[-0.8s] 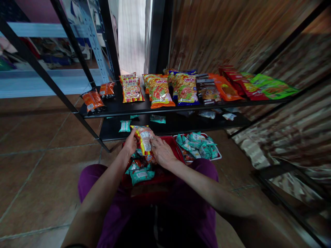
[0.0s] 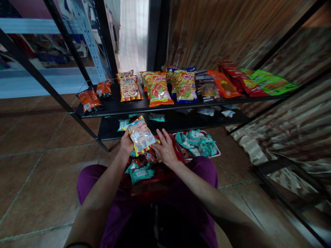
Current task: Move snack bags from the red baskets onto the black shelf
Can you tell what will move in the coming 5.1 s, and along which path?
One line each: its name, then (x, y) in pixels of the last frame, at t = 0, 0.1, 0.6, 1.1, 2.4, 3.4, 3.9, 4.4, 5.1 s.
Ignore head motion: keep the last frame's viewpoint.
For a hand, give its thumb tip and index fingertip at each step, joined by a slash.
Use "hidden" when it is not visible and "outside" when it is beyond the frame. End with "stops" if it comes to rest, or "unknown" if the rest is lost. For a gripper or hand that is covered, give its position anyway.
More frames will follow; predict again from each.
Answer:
yellow and red striped snack bag: (141, 135) (142, 134) (142, 133) (144, 135) (148, 139) (152, 134) (152, 136) (143, 131) (145, 133)
left hand: (128, 129)/(135, 127) (128, 129)/(135, 127) (129, 128)/(135, 126) (131, 126)/(136, 126) (141, 128)/(141, 128) (143, 139)/(144, 135) (143, 141)/(143, 139) (137, 139)/(137, 137) (139, 136)/(140, 136)
right hand: (154, 146)/(153, 147) (155, 145)/(153, 146) (156, 141)/(157, 138) (157, 144)/(158, 141) (157, 126)/(155, 125) (162, 123)/(164, 123) (162, 124)/(163, 125) unknown

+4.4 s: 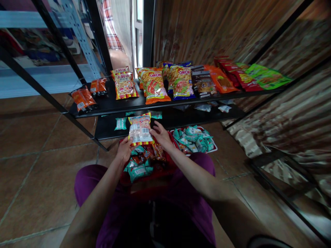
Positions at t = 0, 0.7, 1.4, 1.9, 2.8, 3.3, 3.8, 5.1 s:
yellow and red striped snack bag: (140, 129) (142, 131) (148, 133) (144, 134) (142, 141) (140, 142) (145, 142) (128, 103)
left hand: (134, 137)/(134, 135) (136, 135)/(137, 134) (135, 137)/(136, 138) (135, 130)/(135, 130) (139, 135)/(135, 130) (137, 137)/(134, 130) (141, 137)/(137, 131) (124, 92)/(120, 92)

